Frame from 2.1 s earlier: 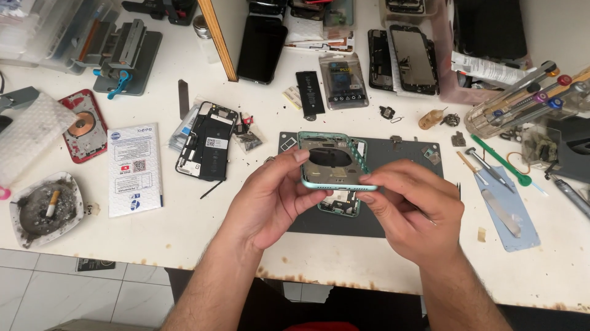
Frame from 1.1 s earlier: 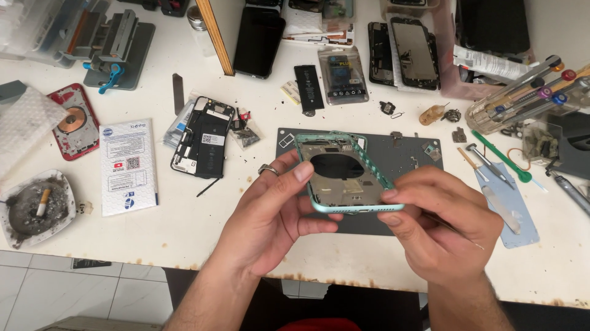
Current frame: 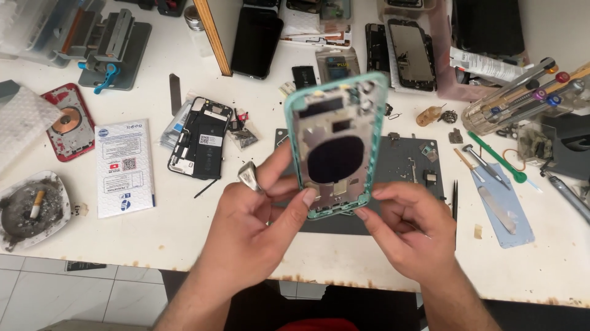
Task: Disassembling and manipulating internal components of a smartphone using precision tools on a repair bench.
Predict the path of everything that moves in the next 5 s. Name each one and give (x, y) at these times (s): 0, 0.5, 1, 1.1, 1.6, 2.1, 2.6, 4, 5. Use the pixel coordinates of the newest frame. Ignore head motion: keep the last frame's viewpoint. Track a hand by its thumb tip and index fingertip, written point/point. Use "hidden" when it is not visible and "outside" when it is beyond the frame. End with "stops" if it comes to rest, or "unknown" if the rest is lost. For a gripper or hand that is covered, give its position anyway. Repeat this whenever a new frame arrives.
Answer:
empty mint-green phone housing: (336, 147) (387, 178) (394, 201) (394, 198) (117, 137) (110, 171) (126, 163) stops
opened mint-green phone with logic board: (338, 167) (338, 167) (338, 167) (338, 167) (338, 167) (338, 167) (338, 167) (384, 157) (361, 131)
silver metal tweezers: hidden hidden hidden hidden hidden hidden (435, 192) (404, 184) (377, 221)
left hand: (311, 198)/(301, 136) (321, 212)/(337, 175) (323, 215)/(346, 191) (326, 214)/(348, 191) (110, 158)/(103, 140) (88, 175)/(89, 186) (166, 162)/(121, 155) (366, 172)/(349, 145) (341, 160)/(346, 157)
right hand: (362, 212)/(376, 196) (362, 203)/(373, 184) (365, 203)/(372, 188) (367, 202)/(371, 189) (382, 190)/(387, 171) (386, 198)/(372, 186) (418, 183)/(404, 176) (382, 168)/(373, 166) (361, 217)/(362, 205)

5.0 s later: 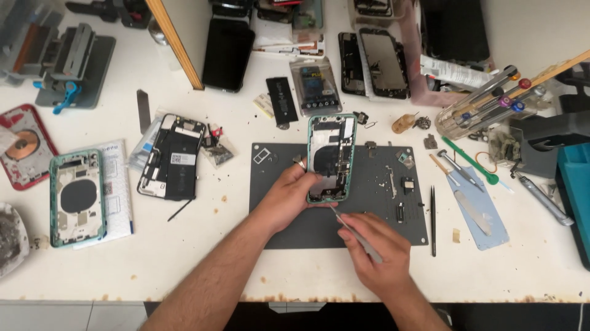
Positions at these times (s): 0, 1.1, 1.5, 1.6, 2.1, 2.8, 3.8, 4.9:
silver metal tweezers: (358, 236) (348, 236) stops

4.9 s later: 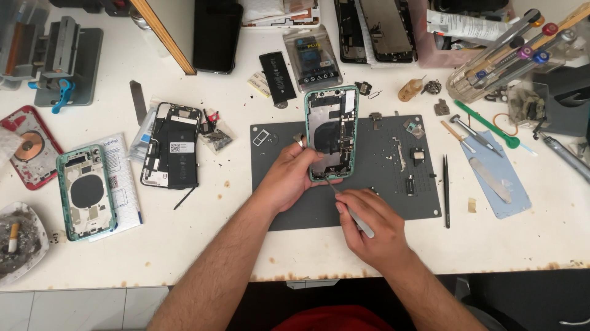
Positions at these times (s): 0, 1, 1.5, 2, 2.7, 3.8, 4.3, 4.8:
silver metal tweezers: (352, 211) (352, 209) (350, 207) (349, 207) (340, 197) (339, 195) (336, 202) (342, 200)
left hand: (321, 155)/(332, 147) (320, 154)/(328, 146) (320, 153)/(330, 145) (321, 152)/(330, 143) (311, 161)/(318, 158) (316, 157)/(323, 158) (313, 157)/(322, 156) (319, 158)/(328, 158)
right hand: (340, 204)/(334, 200) (341, 203)/(334, 197) (340, 204)/(332, 198) (339, 204)/(333, 200) (334, 192)/(330, 181) (333, 188)/(329, 183) (332, 188)/(328, 186) (331, 184)/(332, 183)

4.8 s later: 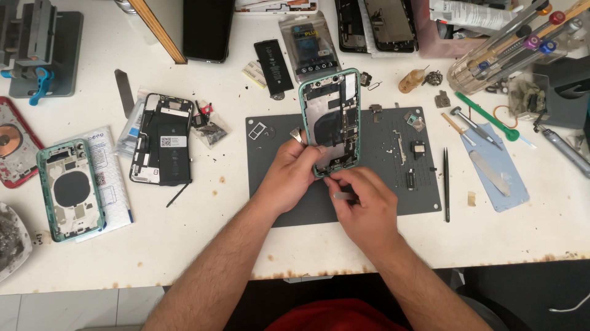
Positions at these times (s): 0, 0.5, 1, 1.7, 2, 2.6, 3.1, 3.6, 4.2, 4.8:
silver metal tweezers: (342, 195) (342, 195) (345, 198) (353, 192) (340, 204) (342, 202) (338, 204) (338, 202) (389, 182) (386, 190)
right hand: (330, 178)/(332, 177) (331, 178)/(329, 175) (329, 180)/(329, 176) (334, 175)/(333, 171) (334, 179)/(326, 181) (334, 178)/(330, 177) (330, 181)/(325, 182) (335, 182)/(327, 181) (385, 180)/(364, 176) (374, 190)/(373, 179)

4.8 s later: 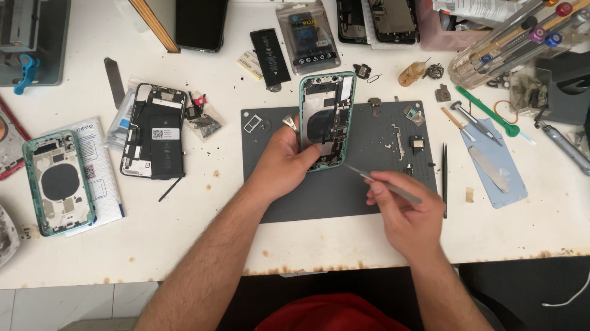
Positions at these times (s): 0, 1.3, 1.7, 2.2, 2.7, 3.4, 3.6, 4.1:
silver metal tweezers: (384, 186) (361, 195) (356, 201) (351, 197) (351, 197) (346, 200) stops
right hand: (373, 185)/(371, 175) (352, 192)/(352, 186) (340, 196)/(343, 192) (337, 191)/(336, 187) (336, 191)/(335, 189) (334, 192)/(330, 190) (333, 192)/(329, 188) (331, 191)/(325, 189)

